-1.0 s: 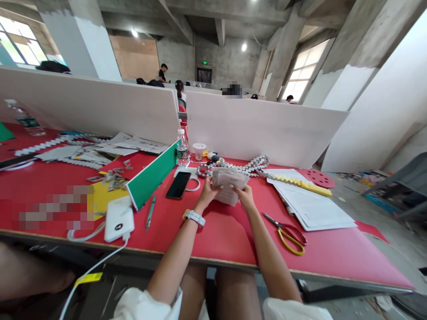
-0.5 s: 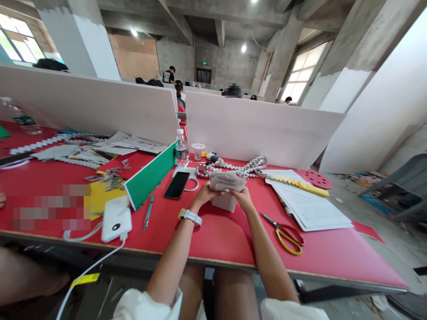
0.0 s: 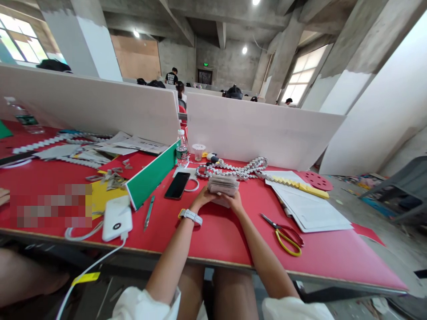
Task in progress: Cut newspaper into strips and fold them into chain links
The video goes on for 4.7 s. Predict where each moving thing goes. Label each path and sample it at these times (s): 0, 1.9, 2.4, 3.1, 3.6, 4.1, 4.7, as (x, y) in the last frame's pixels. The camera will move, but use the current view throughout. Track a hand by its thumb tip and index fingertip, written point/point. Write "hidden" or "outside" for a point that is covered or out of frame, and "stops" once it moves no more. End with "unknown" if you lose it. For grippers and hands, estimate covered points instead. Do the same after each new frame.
stack of cut newspaper pieces: (223, 188) (225, 194) (229, 195) (229, 191) (228, 191) (226, 195) (221, 192)
small white paper piece: (185, 172) (185, 172) (188, 172) (192, 164) hidden hidden hidden
left hand: (223, 195)/(223, 185) (214, 180)/(216, 176) (182, 171)/(179, 170) (188, 166)/(188, 165) (221, 196)/(218, 178) (220, 194)/(221, 189) (217, 196)/(214, 185)
right hand: (221, 192)/(222, 186) (229, 197)/(228, 188) (233, 195)/(232, 190) (232, 191)/(232, 186) (233, 192)/(232, 186) (233, 194)/(230, 190) (227, 196)/(229, 186)

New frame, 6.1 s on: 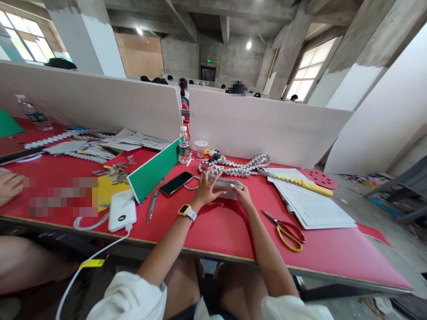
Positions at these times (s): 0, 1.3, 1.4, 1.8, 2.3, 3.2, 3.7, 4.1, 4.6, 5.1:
stack of cut newspaper pieces: (228, 188) (227, 189) (227, 189) (226, 188) (226, 188) (225, 188) (225, 189) (224, 188) (219, 182) (234, 181)
left hand: (224, 192)/(222, 173) (221, 193)/(223, 173) (221, 193)/(222, 173) (222, 190)/(221, 174) (221, 187)/(219, 173) (219, 187)/(212, 169) (221, 193)/(220, 185) (219, 193)/(218, 182) (220, 187)/(220, 181) (215, 181)/(215, 179)
right hand: (231, 186)/(229, 182) (241, 180)/(238, 185) (241, 179)/(239, 187) (241, 179)/(241, 188) (240, 179)/(240, 188) (229, 190)/(230, 185) (228, 193)/(228, 187) (226, 192)/(225, 185) (223, 193)/(220, 182) (242, 180)/(240, 183)

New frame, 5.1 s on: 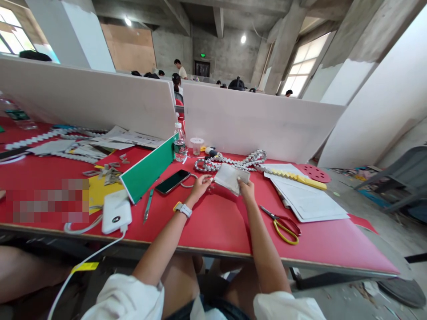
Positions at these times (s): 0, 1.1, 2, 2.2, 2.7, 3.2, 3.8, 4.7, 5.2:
stack of cut newspaper pieces: (231, 178) (250, 187) stops
single newspaper piece: hidden hidden hidden (241, 181) (222, 188) (216, 187) (217, 183) (217, 186) (223, 184)
left hand: (212, 179)/(212, 177) (212, 181)/(213, 180) (212, 180)/(213, 180) (212, 179)/(213, 181) (225, 202)/(224, 174) (208, 179)/(210, 173) (215, 181)/(215, 176) (215, 183)/(214, 185) (217, 184)/(217, 185)
right hand: (239, 177)/(237, 179) (238, 187)/(240, 191) (240, 184)/(239, 187) (244, 180)/(241, 183) (228, 178)/(226, 180) (220, 186)/(219, 184) (220, 183)/(215, 181) (219, 184)/(219, 179) (222, 182)/(221, 181)

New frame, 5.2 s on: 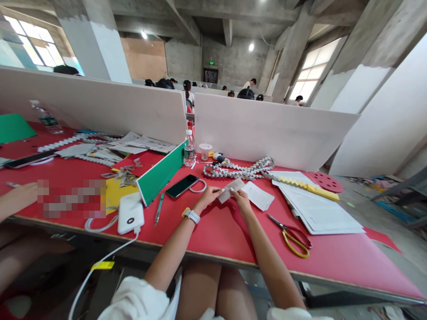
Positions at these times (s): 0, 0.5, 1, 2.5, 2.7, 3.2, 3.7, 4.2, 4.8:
left hand: (225, 190)/(225, 191) (228, 194)/(228, 195) (229, 197)/(227, 199) (225, 193)/(225, 191) (225, 196)/(227, 193) (225, 192)/(230, 188) (226, 191)/(228, 186) (221, 187)/(224, 184) (221, 188)/(223, 185)

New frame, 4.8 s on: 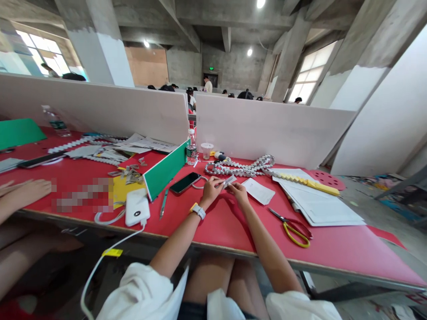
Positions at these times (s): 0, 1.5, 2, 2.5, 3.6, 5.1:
left hand: (223, 184)/(225, 181) (230, 187)/(229, 182) (226, 184)/(228, 182) (227, 185)/(228, 182) (231, 191)/(230, 189) (232, 192)/(229, 196)

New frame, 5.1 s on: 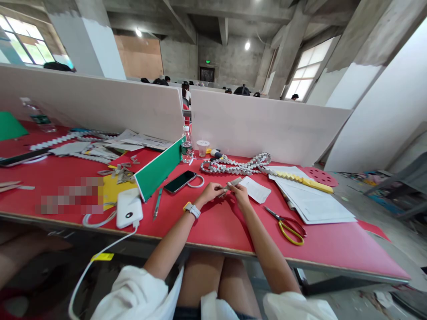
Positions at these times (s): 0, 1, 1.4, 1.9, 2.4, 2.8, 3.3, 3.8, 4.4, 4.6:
single newspaper piece: (230, 187) (230, 186) (230, 186) (226, 191) (221, 195) (220, 195) (229, 187) (232, 187) stops
left hand: (228, 191)/(226, 194) (227, 190)/(226, 193) (227, 190)/(227, 192) (226, 187)/(227, 183) (226, 188)/(225, 188) (225, 184)/(224, 184) (228, 188)/(227, 192) stops
right hand: (228, 184)/(229, 187) (229, 184)/(230, 186) (229, 184)/(230, 186) (226, 189)/(225, 188) (222, 193)/(220, 192) (219, 194)/(219, 193) (229, 185)/(229, 186) stops

